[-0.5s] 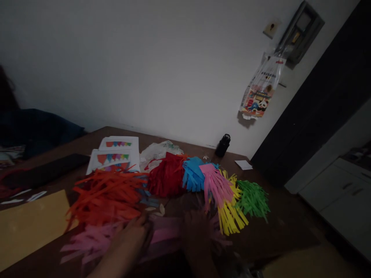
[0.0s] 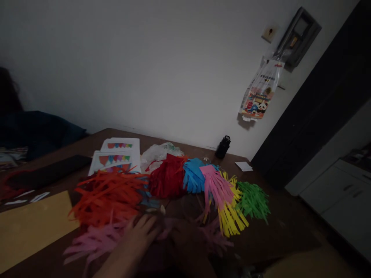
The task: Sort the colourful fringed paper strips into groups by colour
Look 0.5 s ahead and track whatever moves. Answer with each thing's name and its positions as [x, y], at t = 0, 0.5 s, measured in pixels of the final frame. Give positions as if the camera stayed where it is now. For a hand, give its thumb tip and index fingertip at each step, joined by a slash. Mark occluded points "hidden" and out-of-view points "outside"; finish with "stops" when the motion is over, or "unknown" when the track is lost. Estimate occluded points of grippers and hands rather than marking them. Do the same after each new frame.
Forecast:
left hand: [150, 237]/[161, 229] [148, 243]/[154, 243]
right hand: [169, 239]/[171, 242] [176, 237]/[174, 242]

